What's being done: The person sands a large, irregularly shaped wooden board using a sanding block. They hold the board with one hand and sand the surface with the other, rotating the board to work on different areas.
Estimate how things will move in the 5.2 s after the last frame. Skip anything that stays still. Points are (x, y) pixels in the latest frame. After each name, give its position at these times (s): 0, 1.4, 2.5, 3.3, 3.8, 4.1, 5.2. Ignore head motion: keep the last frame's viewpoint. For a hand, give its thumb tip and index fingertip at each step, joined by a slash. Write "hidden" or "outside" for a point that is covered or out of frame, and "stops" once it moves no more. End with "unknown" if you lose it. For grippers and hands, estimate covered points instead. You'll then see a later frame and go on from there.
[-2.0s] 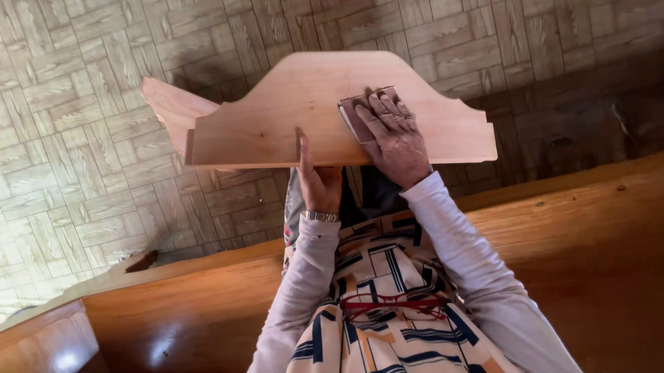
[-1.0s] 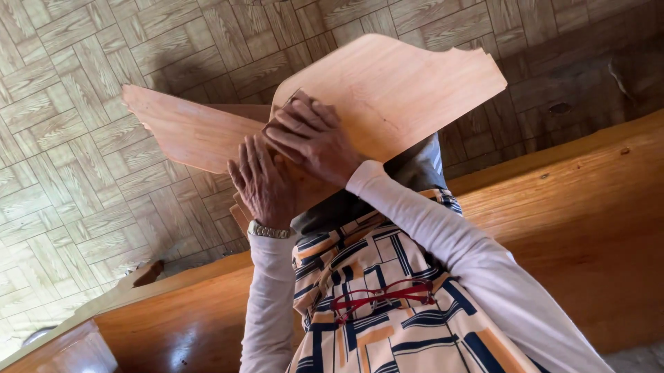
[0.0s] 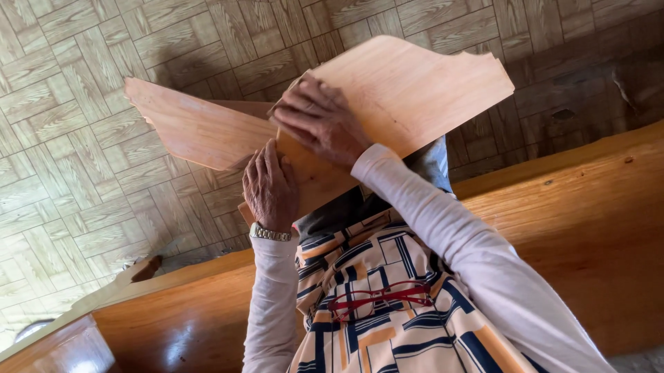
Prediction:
large shaped wooden board: (371, 119) (374, 126) (392, 120) (386, 118) (363, 124) (363, 123) (372, 124)
sanding block: (301, 104) (475, 90) (354, 146) (393, 119) (250, 225) (346, 167) (453, 94)
left hand: (284, 159)/(271, 141) (341, 128)/(321, 98) (334, 102)/(331, 84) (328, 100)/(329, 99) (334, 122)/(330, 115) (318, 119)/(317, 95) (373, 139)/(364, 106)
right hand: (290, 122)/(282, 106) (451, 95)/(460, 68) (339, 173)/(329, 149) (376, 150)/(371, 124) (269, 247)/(247, 235) (339, 198)/(322, 176) (424, 108)/(438, 81)

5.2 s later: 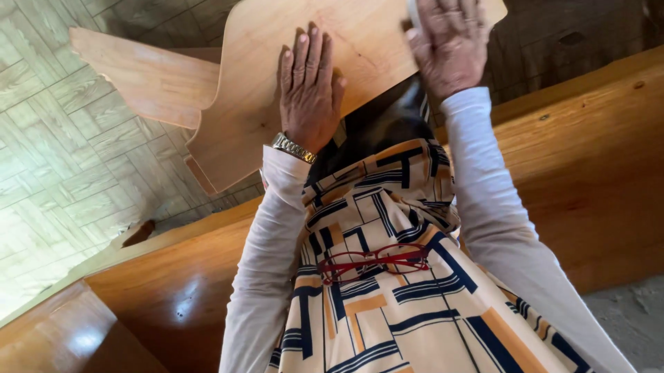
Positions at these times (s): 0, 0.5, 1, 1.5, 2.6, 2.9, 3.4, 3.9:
large shaped wooden board: (340, 60) (329, 56) (332, 51) (327, 55) (328, 49) (324, 52) (318, 62) (314, 64)
sanding block: (436, 16) (401, 35) (260, 71) hidden (225, 70) (259, 63) (324, 51) (293, 109)
left hand: (342, 78)/(328, 38) (297, 110)/(271, 76) (268, 103)/(231, 76) (252, 110)/(214, 85) (215, 122)/(190, 96) (208, 125)/(184, 100) (177, 144)/(167, 124) (192, 149)/(185, 133)
right hand: (402, 36)/outside (382, 60)/(379, 30) (250, 98)/(235, 78) unknown

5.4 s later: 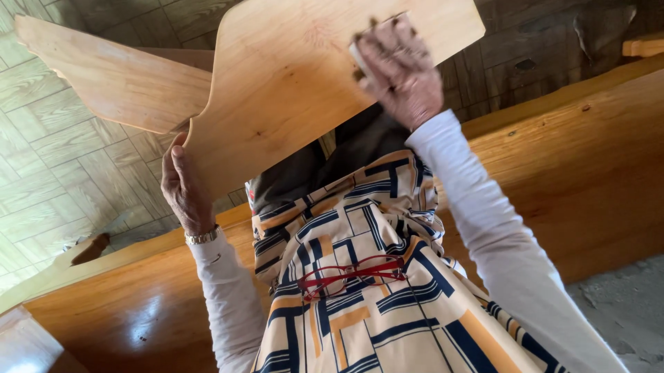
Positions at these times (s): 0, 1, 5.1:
large shaped wooden board: (324, 70) (318, 72) (292, 88)
sanding block: (384, 50) (443, 25) (328, 64)
left hand: (175, 149)/(186, 137) (156, 152)/(176, 136) (346, 198)/(334, 183)
right hand: (362, 73)/(369, 36) (414, 38)/(433, 3) (303, 109)/(298, 53)

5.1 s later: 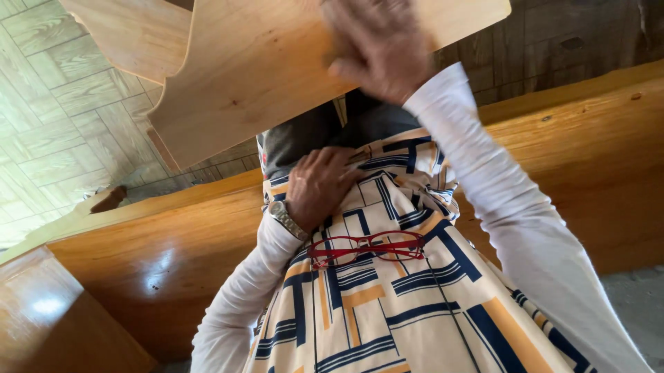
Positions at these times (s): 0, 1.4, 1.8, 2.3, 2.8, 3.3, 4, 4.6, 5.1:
large shaped wooden board: (316, 44) hidden (319, 36) (317, 39) (314, 36) (311, 33) (315, 28) (316, 40) (320, 34)
sanding block: (358, 19) hidden (333, 32) (281, 60) (397, 7) (316, 23) (341, 19) outside outside
left hand: (362, 170)/(351, 153) (327, 246)/(321, 237) (325, 238)/(319, 221) (339, 253)/(353, 223) (416, 223)/(404, 211) (420, 195)/(432, 189) (391, 207)/(394, 203) (437, 194)/(435, 192) (511, 209)/(504, 207)

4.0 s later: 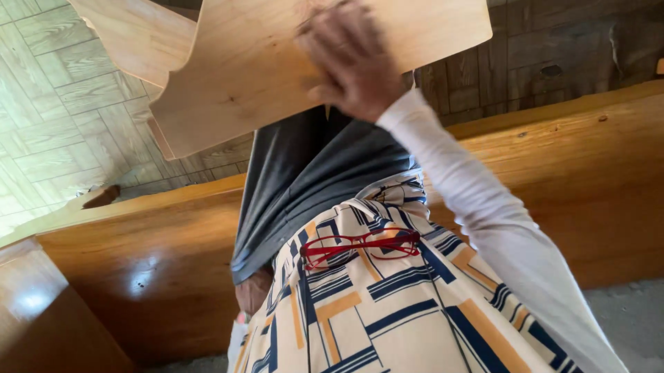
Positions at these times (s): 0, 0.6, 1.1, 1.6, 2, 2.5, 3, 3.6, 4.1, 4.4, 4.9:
large shaped wooden board: (311, 47) (311, 56) (316, 52) (310, 60) (308, 54) (324, 41) (316, 45) (313, 56) (322, 50) (328, 53) (330, 52)
sanding block: (334, 39) (373, 16) (393, 4) (387, 16) (313, 46) (307, 51) (283, 28) (420, 32) (448, 26) (320, 48) (317, 11)
left hand: (378, 214)/(380, 211) (421, 203)/(418, 201) (490, 221)/(484, 220) (362, 257)/(398, 256) (271, 49)/(251, 13) (220, 80)/(187, 59) (197, 96)/(173, 80) (351, 58)/(328, 9) (352, 11)/outside outside outside
right hand: (314, 99)/(308, 38) (349, 72)/(343, 11) (367, 62)/outside (344, 57)/outside (289, 86)/(293, 24) (279, 87)/(288, 31) (252, 60)/outside (381, 61)/outside (406, 55)/outside (301, 81)/(306, 22) (288, 42)/outside

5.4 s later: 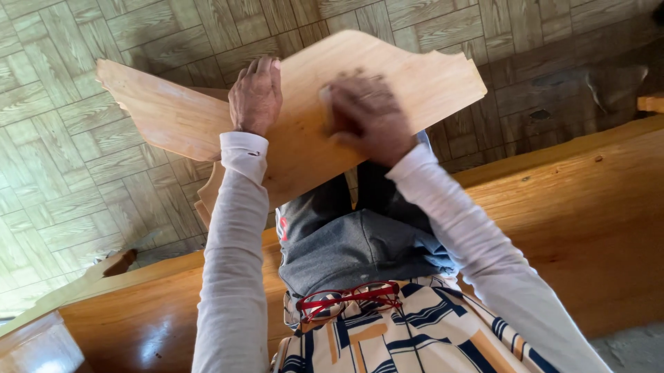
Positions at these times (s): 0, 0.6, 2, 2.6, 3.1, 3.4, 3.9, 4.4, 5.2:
large shaped wooden board: (334, 119) (331, 117) (326, 120) (311, 117) (309, 115) (310, 117) (309, 121) (324, 111) (328, 115)
sanding block: (351, 108) (303, 129) (361, 68) (276, 94) (284, 133) (220, 196) (433, 83) (394, 114) (418, 62)
left hand: (276, 65)/(275, 61) (270, 63)/(270, 62) (363, 233)/(364, 228) (231, 244)/(236, 246) (185, 190)/(195, 180) (155, 199)/(203, 175) (291, 148)/(260, 119) (307, 97)/(284, 67) (251, 113)/(224, 92)
right hand: (332, 137)/(329, 96) (290, 162)/(284, 114) (332, 97)/(344, 70) (255, 128)/(251, 91) (273, 177)/(253, 135) (226, 240)/(192, 200) (405, 110)/(419, 67) (369, 150)/(376, 106) (385, 87)/(404, 44)

